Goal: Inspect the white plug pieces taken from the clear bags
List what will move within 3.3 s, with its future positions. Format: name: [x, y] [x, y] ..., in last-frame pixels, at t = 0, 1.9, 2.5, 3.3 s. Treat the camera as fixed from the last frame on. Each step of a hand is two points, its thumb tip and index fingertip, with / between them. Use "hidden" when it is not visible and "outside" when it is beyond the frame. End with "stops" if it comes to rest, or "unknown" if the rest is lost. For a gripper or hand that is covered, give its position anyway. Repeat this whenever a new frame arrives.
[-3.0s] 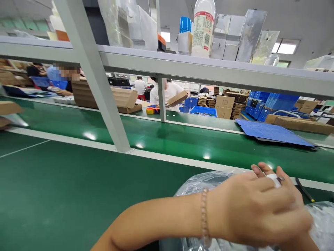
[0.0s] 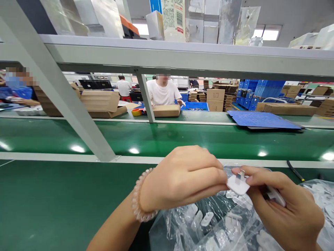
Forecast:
white plug piece: [276, 196] [280, 174] [252, 176] [244, 174]
left hand: [229, 186]/[227, 186] [240, 189]/[232, 179] [240, 174]/[245, 166] [228, 175]/[234, 169]
right hand: [245, 177]/[243, 184] [259, 169]/[252, 159] [253, 182]/[241, 159] [242, 177]/[242, 162]

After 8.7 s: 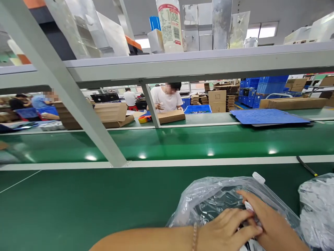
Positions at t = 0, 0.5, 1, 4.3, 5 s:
clear plastic bag of white plug pieces: [230, 216] [228, 218] [222, 220] stops
left hand: outside/[259, 229] [242, 234]/[241, 227] outside/[244, 216] [241, 227]/[233, 208] [246, 213]/[248, 190]

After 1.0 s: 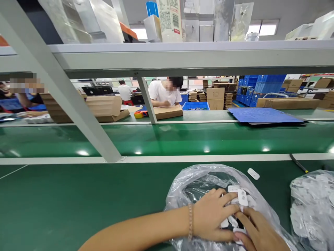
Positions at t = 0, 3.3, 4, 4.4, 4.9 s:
white plug piece: hidden [244, 194] [240, 196] [238, 188] [237, 194]
white plug piece: hidden hidden hidden [219, 176] [217, 193]
left hand: [240, 245]/[239, 210] [236, 220]/[229, 203] [241, 207]/[244, 185] [228, 182]/[225, 177] [235, 205]/[233, 184]
right hand: [239, 230]/[234, 213] [236, 194]/[233, 190] [244, 182]/[231, 181] [242, 179]/[232, 184] [232, 192]/[235, 202]

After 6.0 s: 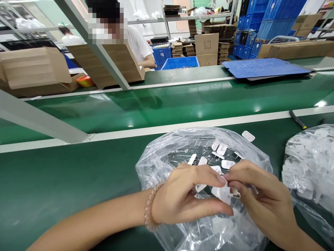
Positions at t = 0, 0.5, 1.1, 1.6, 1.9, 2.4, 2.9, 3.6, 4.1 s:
white plug piece: [224, 193] [226, 194] [226, 193] [227, 199] [223, 185] hidden hidden hidden hidden
white plug piece: [248, 190] [253, 199] [252, 197] [253, 203] outside outside [272, 234] [248, 218] [248, 241]
white plug piece: [200, 186] [199, 183] [199, 184] [199, 187] [202, 183] [210, 204] hidden hidden hidden
left hand: [233, 221]/[227, 187] [232, 213]/[214, 178] [229, 216]/[214, 190] [231, 219]/[215, 196] [224, 189]/[216, 188] [229, 208]/[240, 208] [237, 246]/[242, 208] [241, 246]/[236, 209] outside
right hand: [228, 183]/[221, 181] [231, 201]/[231, 184] [232, 203]/[232, 187] [233, 213]/[234, 198] [237, 201]/[231, 196] outside [288, 217]/[270, 212] [244, 223]/[246, 204] outside/[248, 227]

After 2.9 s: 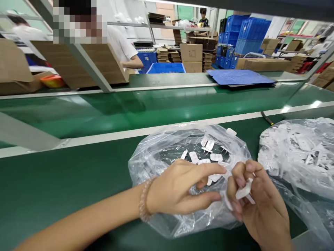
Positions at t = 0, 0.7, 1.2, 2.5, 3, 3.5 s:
white plug piece: [244, 190] [229, 184] [229, 198] [236, 216] [240, 225] hidden
left hand: [222, 202]/[224, 177] [225, 201]/[220, 179] [232, 222]/[220, 205] [224, 213]/[228, 208] [223, 219]/[229, 215] [215, 194]/[229, 204]
right hand: [253, 175]/[244, 177] [227, 191]/[228, 176] [234, 207]/[230, 191] [223, 215]/[238, 217] [228, 228]/[242, 231] outside

